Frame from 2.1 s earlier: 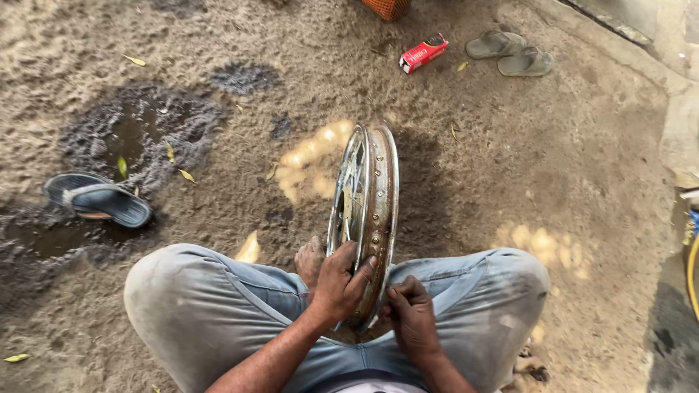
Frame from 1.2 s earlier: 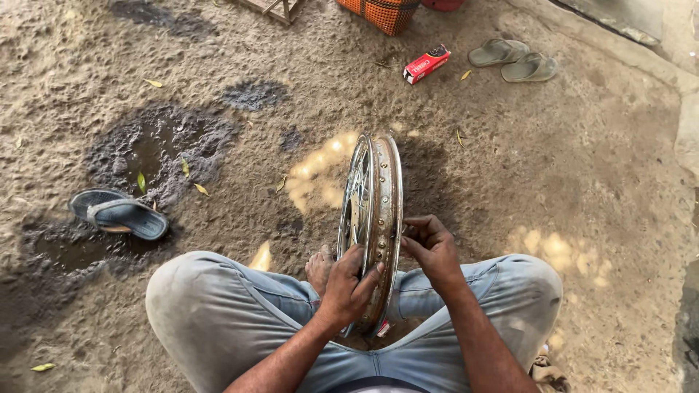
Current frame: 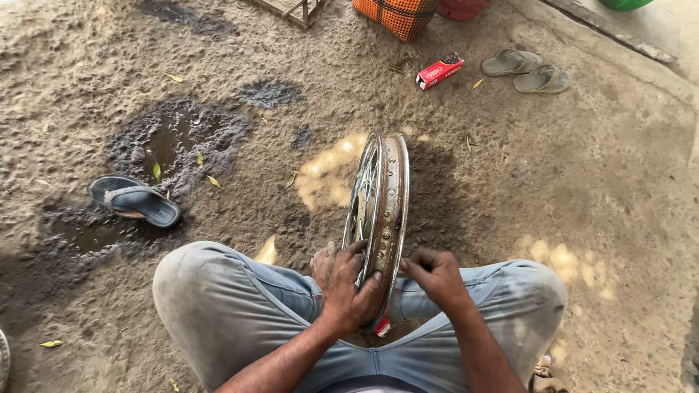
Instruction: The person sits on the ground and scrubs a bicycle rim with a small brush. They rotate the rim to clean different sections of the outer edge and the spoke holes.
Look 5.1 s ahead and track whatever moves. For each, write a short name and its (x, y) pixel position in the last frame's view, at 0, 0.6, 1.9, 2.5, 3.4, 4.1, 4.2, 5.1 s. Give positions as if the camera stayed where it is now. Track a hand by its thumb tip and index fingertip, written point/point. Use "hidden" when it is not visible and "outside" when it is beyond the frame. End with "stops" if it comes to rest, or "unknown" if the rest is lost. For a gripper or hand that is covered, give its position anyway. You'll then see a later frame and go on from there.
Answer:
small thin metal hand tool: (413, 278) (420, 273) (411, 266) (413, 277) (407, 277) (411, 286) (407, 295) (407, 295)
left hand: (377, 279)/(372, 256) (379, 286)/(387, 269) (368, 295)/(360, 265) (365, 302)/(359, 265) (369, 304)/(364, 286) (368, 308)/(364, 295) stops
right hand: (402, 262)/(407, 272) (406, 276)/(418, 276) (401, 271)/(401, 268) (410, 280)/(412, 275) (403, 285)/(402, 273) (409, 292)/(410, 282) (411, 299)/(417, 293) (407, 301)/(414, 289)

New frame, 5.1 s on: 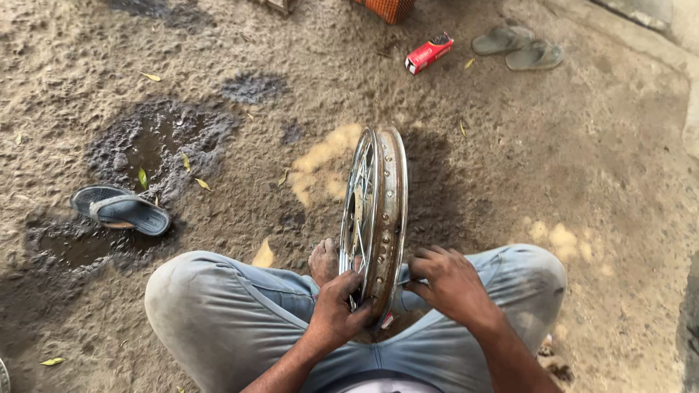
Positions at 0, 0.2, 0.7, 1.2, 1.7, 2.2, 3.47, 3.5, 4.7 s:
small thin metal hand tool: (408, 284) (408, 280) (405, 270) (398, 274) (392, 277) (397, 271) (432, 261) (433, 261) hidden
left hand: (371, 302)/(366, 286) (370, 300)/(366, 287) (367, 298)/(363, 285) (366, 302)/(358, 287) (364, 289)/(351, 272) (367, 284)/(372, 270) (383, 295)/(378, 270) (384, 296)/(380, 273) (391, 283)/(393, 269)
right hand: (409, 290)/(416, 277) (389, 292)/(388, 282) (402, 281)/(402, 264) (389, 293)/(392, 286) (384, 284)/(381, 274) (394, 277)/(395, 272) (420, 266)/(419, 244) (422, 265)/(421, 242) (415, 279)/(413, 268)

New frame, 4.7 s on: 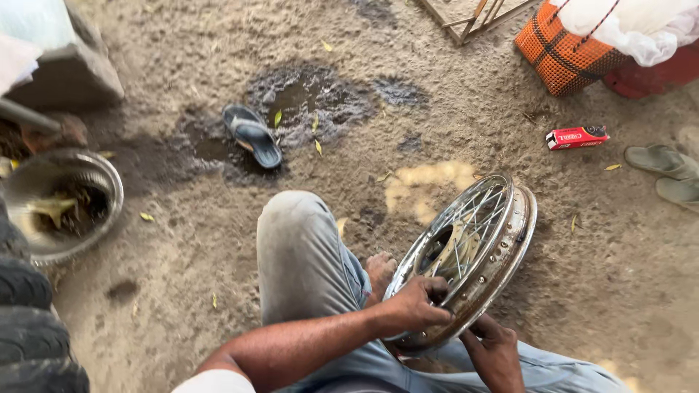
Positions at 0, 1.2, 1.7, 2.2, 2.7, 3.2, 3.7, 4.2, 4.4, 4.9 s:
left hand: (452, 318)/(457, 307) (461, 307)/(445, 289) (464, 307)/(447, 292) (464, 306)/(457, 296) (462, 306)/(451, 298) (465, 304)/(454, 294) (462, 306)/(457, 297) (459, 294)/(454, 295) (461, 281)/(460, 282) (467, 304)/(460, 280)
right hand: (461, 328)/(464, 317) (468, 319)/(467, 323) (480, 304)/(473, 307) (490, 276)/(493, 265) (458, 335)/(450, 352) (497, 268)/(497, 266) (491, 306)/(485, 323) (427, 341)/(428, 337) (433, 332)/(430, 334) (482, 317)/(472, 316)

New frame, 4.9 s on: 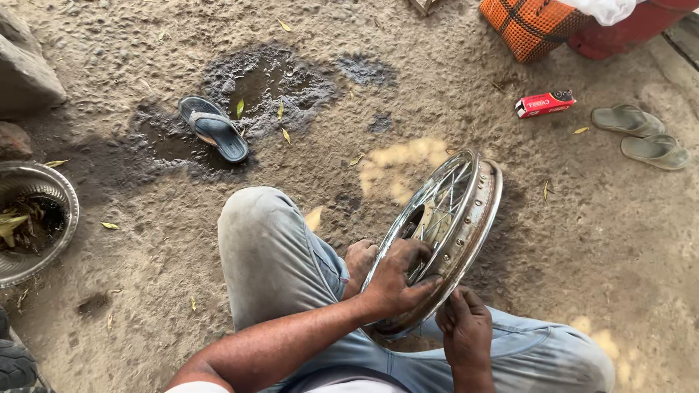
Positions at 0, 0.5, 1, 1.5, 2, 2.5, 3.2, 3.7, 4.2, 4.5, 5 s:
left hand: (439, 283)/(432, 259) (439, 284)/(434, 271) (434, 286)/(430, 263) (423, 290)/(424, 255) (421, 286)/(418, 255) (428, 280)/(424, 273) (430, 283)/(427, 276) (431, 285)/(433, 266) (436, 282)/(438, 257) stops
right hand: (458, 292)/(448, 293) (464, 297)/(461, 303) (465, 293)/(466, 294) (468, 244)/(464, 244) (461, 267)/(462, 273) (462, 289)/(463, 304) (444, 300)/(439, 309) (457, 294)/(446, 314) (465, 251)/(460, 253) (445, 304)/(441, 322) (456, 248)/(452, 250)

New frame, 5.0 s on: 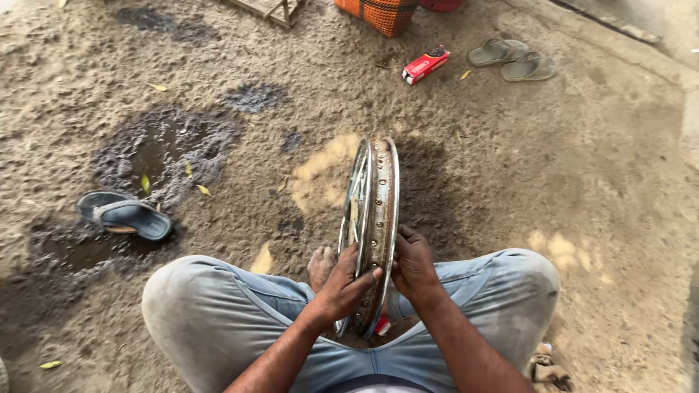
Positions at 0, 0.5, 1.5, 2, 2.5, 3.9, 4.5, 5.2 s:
small thin metal hand tool: hidden hidden hidden (412, 270) (413, 260) (419, 256) hidden hidden
left hand: (379, 272)/(376, 248) (380, 269)/(374, 255) (381, 269)/(379, 258) (369, 287)/(361, 258) (371, 287)/(362, 260) (378, 288)/(374, 270) (380, 284)/(372, 267) (378, 289)/(373, 272)
right hand: (392, 229)/(388, 232) (403, 281)/(406, 293) (400, 284)/(403, 289) (399, 272)/(402, 271) (396, 265)/(400, 264) (416, 262)/(418, 248) (397, 289)/(392, 287) (407, 288)/(403, 281)

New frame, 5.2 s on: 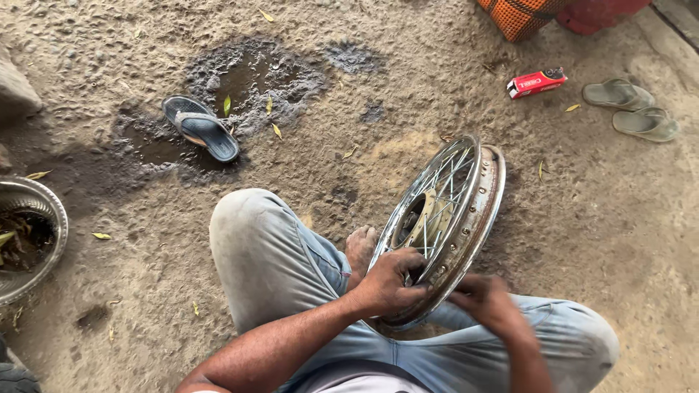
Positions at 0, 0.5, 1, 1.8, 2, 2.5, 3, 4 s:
left hand: (429, 289)/(428, 271) (428, 286)/(426, 269) (427, 289)/(423, 272) (415, 296)/(421, 262) (412, 297)/(417, 273) (414, 299)/(419, 276) stops
right hand: (448, 297)/(445, 289) (471, 274)/(478, 260) (435, 296)/(436, 294) (439, 289)/(442, 284) (447, 298)/(447, 284) (414, 300)/(415, 292) (444, 302)/(443, 288) (422, 305)/(420, 293)

